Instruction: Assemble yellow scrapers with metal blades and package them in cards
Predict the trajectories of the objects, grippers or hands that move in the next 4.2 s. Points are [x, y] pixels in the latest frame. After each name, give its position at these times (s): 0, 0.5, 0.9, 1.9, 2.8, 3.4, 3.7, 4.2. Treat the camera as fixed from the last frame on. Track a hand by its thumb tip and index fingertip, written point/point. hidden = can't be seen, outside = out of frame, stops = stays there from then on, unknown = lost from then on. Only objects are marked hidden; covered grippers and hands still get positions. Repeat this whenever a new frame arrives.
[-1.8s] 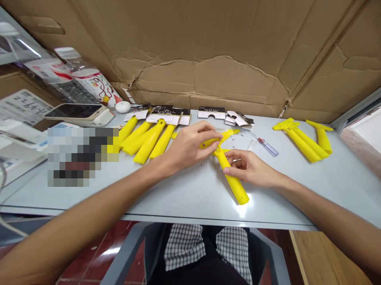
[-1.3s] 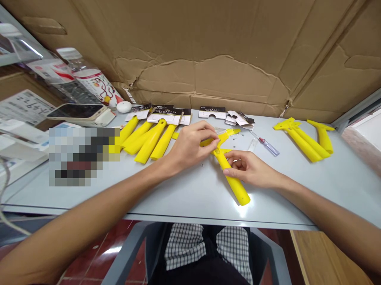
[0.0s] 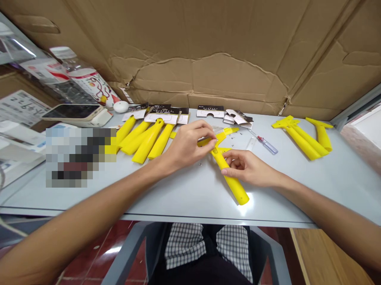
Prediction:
yellow scraper with metal blade: [228, 170] [228, 170] [228, 171] [227, 159] [206, 149] [203, 153] [205, 155] [192, 136]
left hand: [213, 139]/[215, 141] [213, 137]/[214, 141] [215, 138]/[216, 140] [226, 157]/[228, 141] [219, 145]/[228, 133] [219, 136]/[217, 126] [225, 140]/[222, 127] [204, 118]/[203, 111]
right hand: [218, 173]/[218, 165] [218, 173]/[219, 166] [218, 173]/[219, 167] [218, 165]/[229, 152] [225, 170]/[216, 156] [242, 150]/[238, 150] [245, 141]/[235, 140] [239, 142]/[234, 148]

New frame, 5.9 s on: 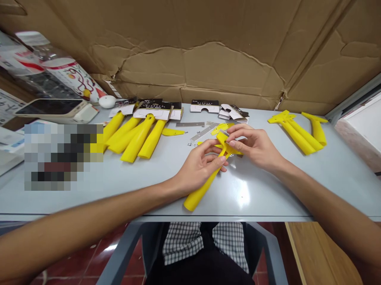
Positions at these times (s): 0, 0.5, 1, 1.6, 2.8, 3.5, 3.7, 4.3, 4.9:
small screwdriver with clear handle: [260, 138] [260, 138] [260, 138] [256, 130] [247, 137] [246, 139] [246, 141] [246, 147] [248, 142]
left hand: [229, 156]/[226, 148] [231, 158]/[228, 152] [226, 153]/[224, 147] [224, 151]/[221, 145] [224, 150]/[221, 144] [225, 152]/[217, 148] stops
right hand: [228, 142]/[227, 143] [225, 144]/[225, 144] [256, 133]/[261, 127] [253, 132]/[249, 129] [241, 136]/[241, 141] [243, 137]/[243, 143] [247, 140]/[244, 146] [242, 144]/[241, 153] [244, 139]/[245, 146]

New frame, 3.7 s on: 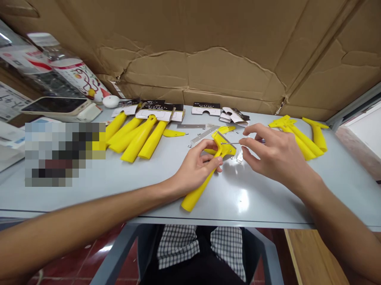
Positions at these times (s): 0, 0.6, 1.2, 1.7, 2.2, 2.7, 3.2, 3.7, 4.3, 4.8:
right hand: [248, 143]/[244, 149] [242, 147]/[241, 157] [244, 142]/[245, 149] [244, 141]/[249, 144] [251, 137]/[248, 137] [251, 138]/[249, 141] [246, 149]/[241, 153] [248, 140]/[242, 139] [247, 142]/[242, 148] [247, 141]/[240, 140]

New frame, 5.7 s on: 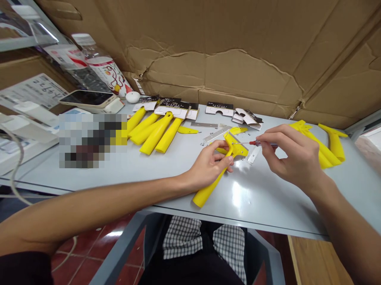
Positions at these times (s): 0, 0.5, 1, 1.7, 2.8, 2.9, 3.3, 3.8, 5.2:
yellow scraper with metal blade: [220, 170] [220, 170] [220, 169] [219, 169] [220, 169] [220, 169] [220, 170] [217, 161] [217, 162]
left hand: [235, 158]/[230, 151] [235, 157]/[230, 151] [236, 157]/[231, 151] [235, 156]/[230, 150] [235, 157]/[231, 151] [236, 158]/[231, 151] [235, 156]/[230, 150] [228, 146]/[224, 140] [231, 149]/[224, 141]
right hand: [266, 141]/[257, 145] [262, 147]/[258, 153] [258, 150]/[259, 149] [260, 149]/[262, 149] [260, 148]/[263, 152] [258, 148]/[263, 153] [258, 146]/[262, 150] [257, 146]/[257, 144] [259, 143]/[259, 145]

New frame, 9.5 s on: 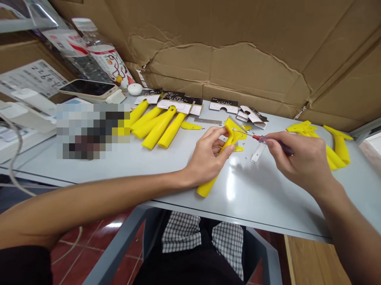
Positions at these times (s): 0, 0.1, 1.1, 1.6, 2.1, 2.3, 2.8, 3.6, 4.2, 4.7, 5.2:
yellow scraper with metal blade: [221, 157] [221, 157] [220, 159] [220, 158] [220, 157] [220, 156] [220, 157] [217, 153] [213, 143] [227, 141] [247, 139]
small screwdriver with clear handle: [264, 140] [265, 140] [265, 142] [264, 144] [264, 141] [262, 143] [263, 142] [263, 144] [269, 142] [277, 149] hidden
left hand: [234, 146]/[235, 135] [234, 146]/[235, 135] [234, 148]/[234, 137] [234, 148]/[234, 137] [234, 147]/[235, 135] [236, 147]/[236, 134] [235, 148]/[235, 136] [232, 135]/[230, 130] [226, 125]/[222, 123] [230, 124]/[226, 119] [223, 117]/[222, 110]
right hand: [266, 141]/[261, 142] [264, 142]/[260, 142] [264, 143]/[258, 144] [263, 144]/[266, 145] [262, 144]/[267, 151] [264, 140]/[266, 154] [261, 143]/[256, 143] [261, 147]/[255, 143] [272, 147]/[267, 143] [226, 151]/[227, 143] [241, 144]/[246, 139]

